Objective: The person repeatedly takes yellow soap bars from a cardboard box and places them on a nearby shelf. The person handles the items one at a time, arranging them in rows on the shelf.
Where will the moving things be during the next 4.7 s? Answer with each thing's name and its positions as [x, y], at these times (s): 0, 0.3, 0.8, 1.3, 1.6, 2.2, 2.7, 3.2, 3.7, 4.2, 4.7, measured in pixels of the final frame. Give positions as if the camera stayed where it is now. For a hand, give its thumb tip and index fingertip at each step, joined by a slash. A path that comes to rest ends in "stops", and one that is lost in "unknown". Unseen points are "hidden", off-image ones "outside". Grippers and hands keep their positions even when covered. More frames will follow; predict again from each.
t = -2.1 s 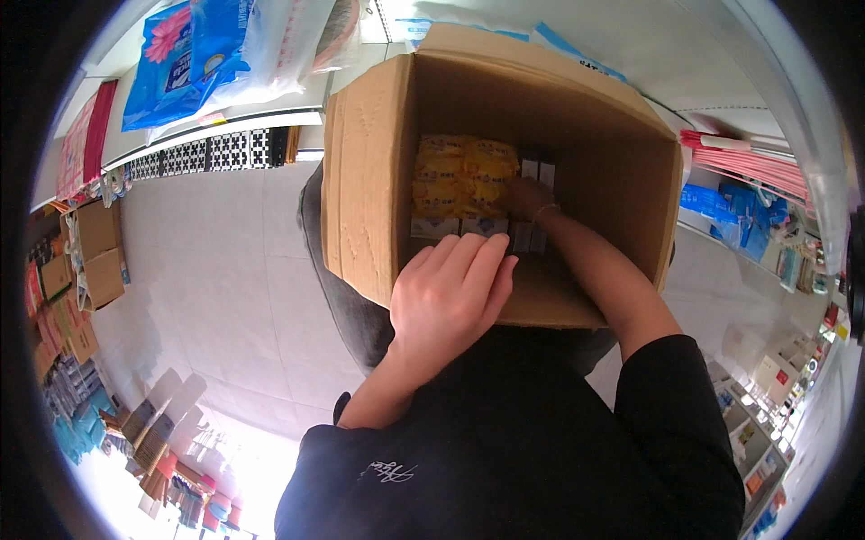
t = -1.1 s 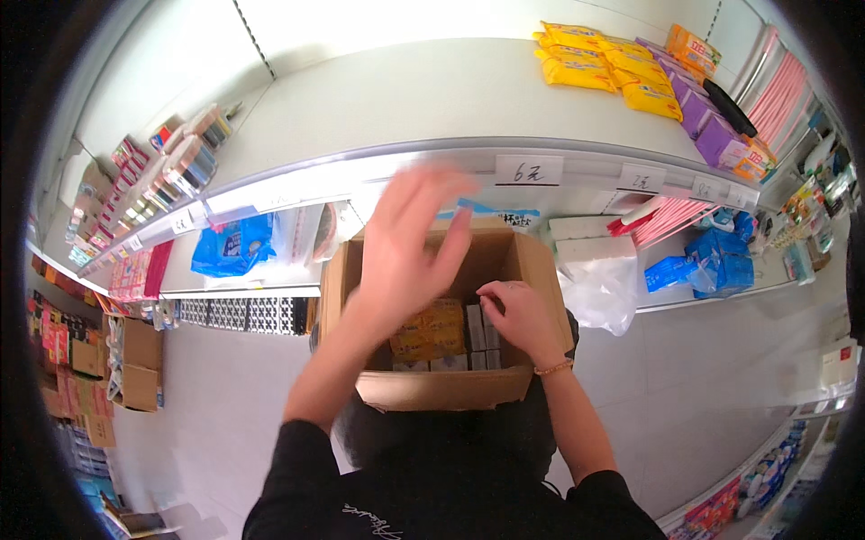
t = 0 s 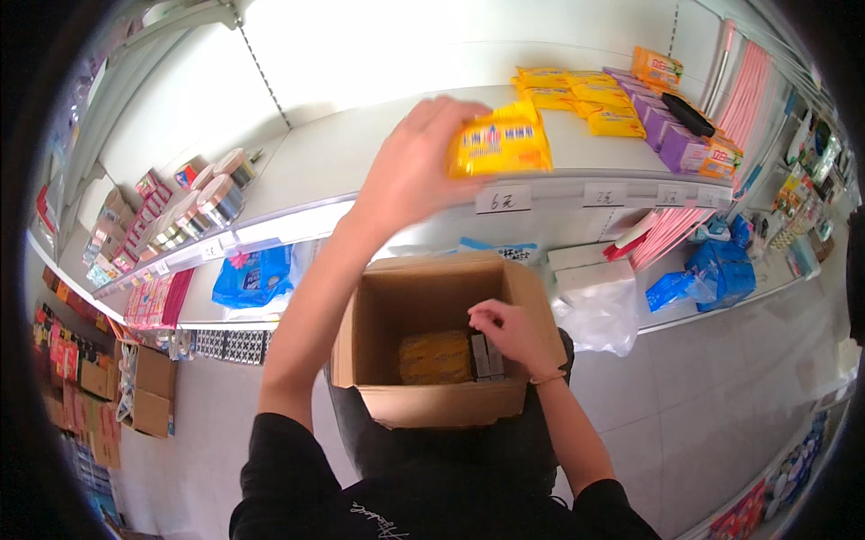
yellow soap packet: [500, 143] [454, 319] [426, 371] [434, 386] [433, 384] [436, 341] [428, 378] [428, 401] [429, 400] [414, 390] [414, 390]
left hand: [483, 178]/[488, 121] [438, 344]/[435, 295] [425, 403]/[425, 399] [432, 413]/[433, 412] [420, 400]/[424, 401] [372, 336]/[377, 335] [352, 352]/[372, 361] [362, 360]/[377, 366] [367, 361]/[378, 366] [366, 360]/[380, 366] [378, 339]/[383, 340]
right hand: [478, 317]/[473, 313] [477, 334]/[463, 331] [443, 383]/[441, 399] [447, 384]/[444, 364] [458, 380]/[457, 367] [436, 338]/[452, 331] [433, 385]/[437, 372] [446, 409]/[446, 398] [451, 416]/[452, 413] [424, 388]/[431, 384] [470, 356]/[468, 347]

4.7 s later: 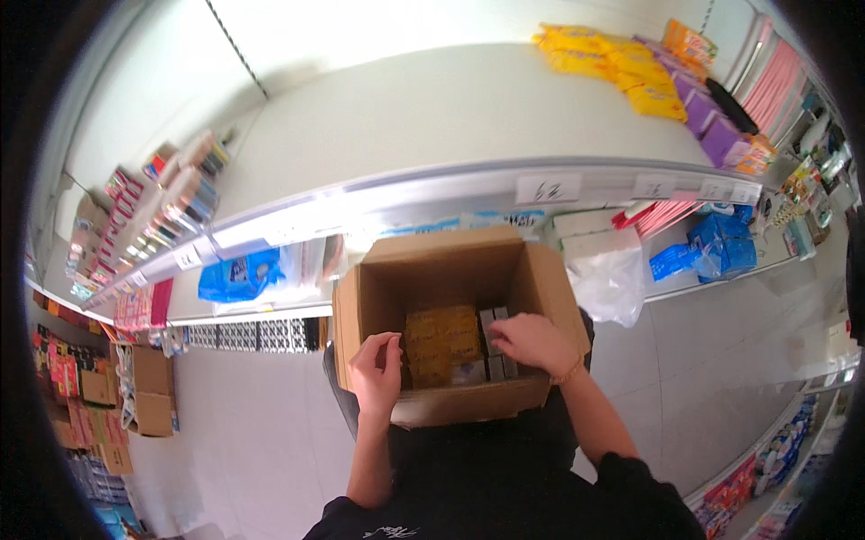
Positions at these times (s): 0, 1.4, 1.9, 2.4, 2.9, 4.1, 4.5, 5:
yellow soap packet: [655, 103] [633, 98] [450, 319] [437, 328] [468, 368] [466, 375] [468, 367] [468, 367]
left hand: [393, 337]/[398, 336] [602, 111]/[588, 95] [430, 338]/[433, 342] [425, 347]/[417, 359] [422, 363]/[418, 366] [429, 362]/[426, 361] [433, 307]/[440, 296] [555, 61]/[546, 46]
right hand: [490, 343]/[487, 332] [490, 320]/[484, 313] [467, 335]/[461, 317] [449, 334]/[451, 320] [467, 369]/[465, 353] [460, 364]/[457, 361] [452, 330]/[439, 314] [485, 348]/[477, 337]

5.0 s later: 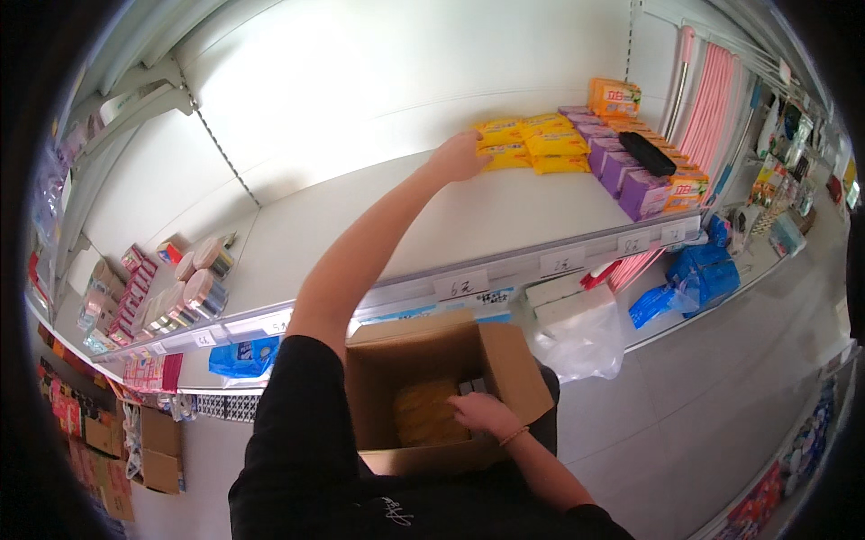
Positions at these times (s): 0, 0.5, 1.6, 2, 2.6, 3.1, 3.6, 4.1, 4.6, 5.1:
yellow soap packet: [497, 128] [499, 127] [421, 403] [430, 381] [473, 383] stops
left hand: [488, 156]/[481, 142] [492, 126]/[480, 129] [402, 403]/[405, 402] [410, 419]/[408, 403] [418, 425]/[419, 415] stops
right hand: [457, 413]/[451, 405] [455, 415]/[447, 403] [443, 409]/[436, 392] [446, 382]/[452, 370] [469, 384]/[477, 375] [460, 395]/[468, 386] [462, 393]/[465, 381] [462, 404]/[462, 396] [467, 417]/[465, 399] [472, 416]/[471, 403]

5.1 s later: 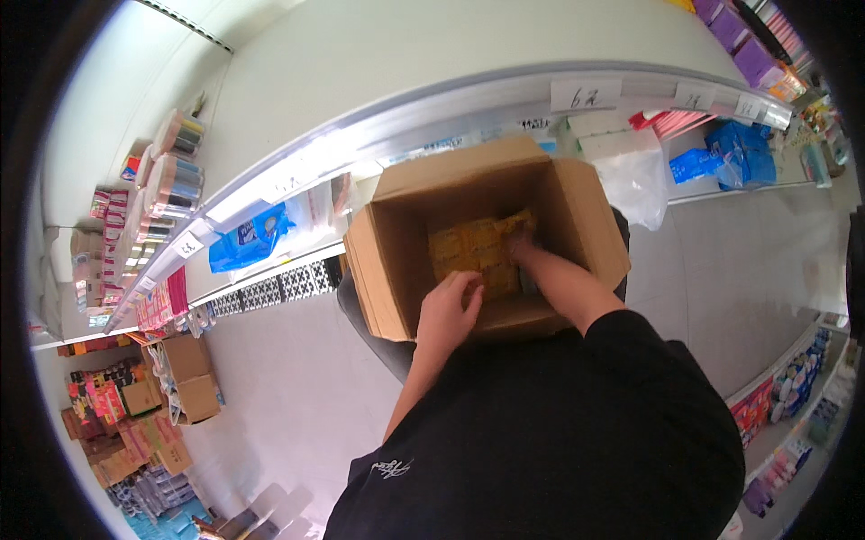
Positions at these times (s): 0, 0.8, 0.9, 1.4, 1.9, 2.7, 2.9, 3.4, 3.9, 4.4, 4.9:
yellow soap packet: hidden outside outside outside [551, 168] [486, 280] [481, 275] [516, 229] [526, 241] [524, 239] [527, 233]
left hand: [478, 291]/[476, 277] outside outside outside [512, 205]/[512, 122] [477, 278]/[466, 286] [467, 272]/[460, 272] [466, 275]/[462, 271] [474, 279]/[470, 276] stops
right hand: [513, 259]/[510, 243] [504, 264]/[495, 245] [509, 261]/[500, 244] [503, 267]/[496, 249] [513, 217]/[489, 222] [496, 263]/[479, 231] [490, 272]/[484, 252] [505, 233]/[508, 216] [528, 247]/[526, 235] [519, 260]/[521, 248] [520, 268]/[521, 257]

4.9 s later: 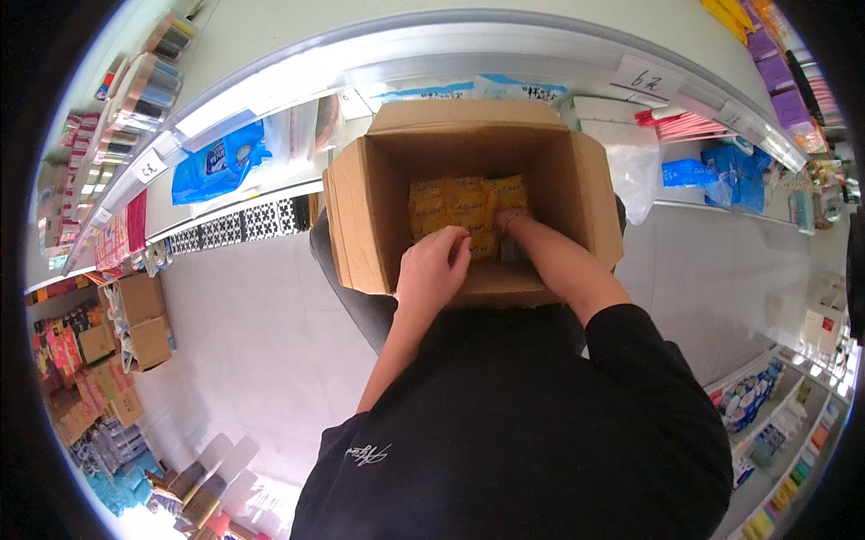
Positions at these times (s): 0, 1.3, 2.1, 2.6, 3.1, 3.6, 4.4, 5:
yellow soap packet: hidden outside [618, 125] [484, 217] [504, 210] [507, 229] [510, 221] hidden
left hand: [465, 242]/[462, 235] outside [504, 144]/[575, 90] [466, 248]/[455, 210] [463, 246]/[456, 234] [468, 256]/[461, 243] [465, 258]/[463, 247] [506, 234]/[523, 215]
right hand: [498, 235]/[499, 224] [475, 242]/[468, 225] [503, 215]/[484, 202] [487, 197]/[490, 193] [498, 188]/[500, 184] [514, 220]/[516, 216] [505, 259]/[503, 248] [450, 209]/[449, 200]

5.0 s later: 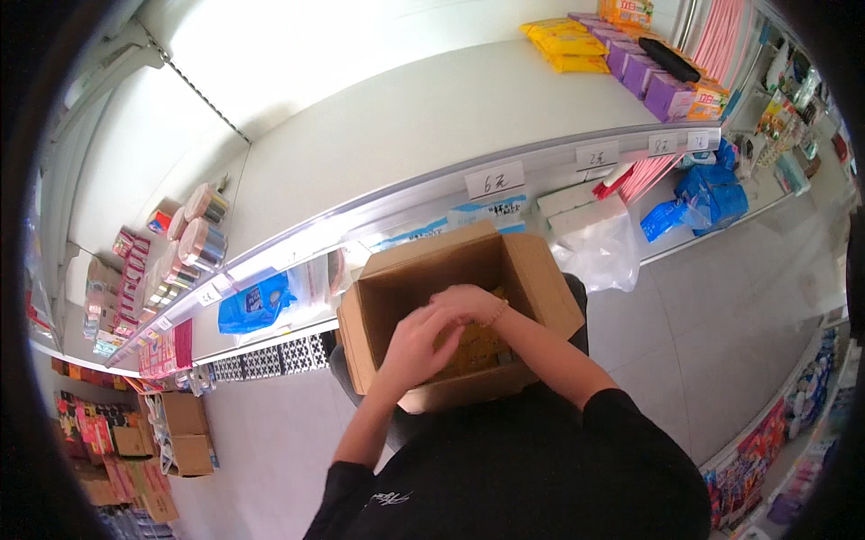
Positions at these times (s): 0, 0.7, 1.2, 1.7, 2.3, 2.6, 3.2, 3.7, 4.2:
yellow soap packet: [573, 45] [583, 46] [573, 47] [543, 42] [479, 295] [456, 342] [485, 314] [515, 351] [514, 350]
left hand: [459, 327]/[466, 310] [576, 49]/[554, 44] [557, 53]/[534, 52] [522, 34]/[506, 28] [456, 314]/[450, 243] [436, 355]/[426, 315] [436, 351]/[430, 337] [441, 358]/[438, 351] [440, 359]/[438, 353]
right hand: [444, 324]/[445, 317] [479, 337]/[476, 327] [477, 338]/[469, 326] [478, 339]/[474, 326] [489, 296]/[473, 301] [474, 325]/[462, 318] [479, 311]/[482, 299] [515, 350]/[517, 342] [522, 347]/[519, 332]

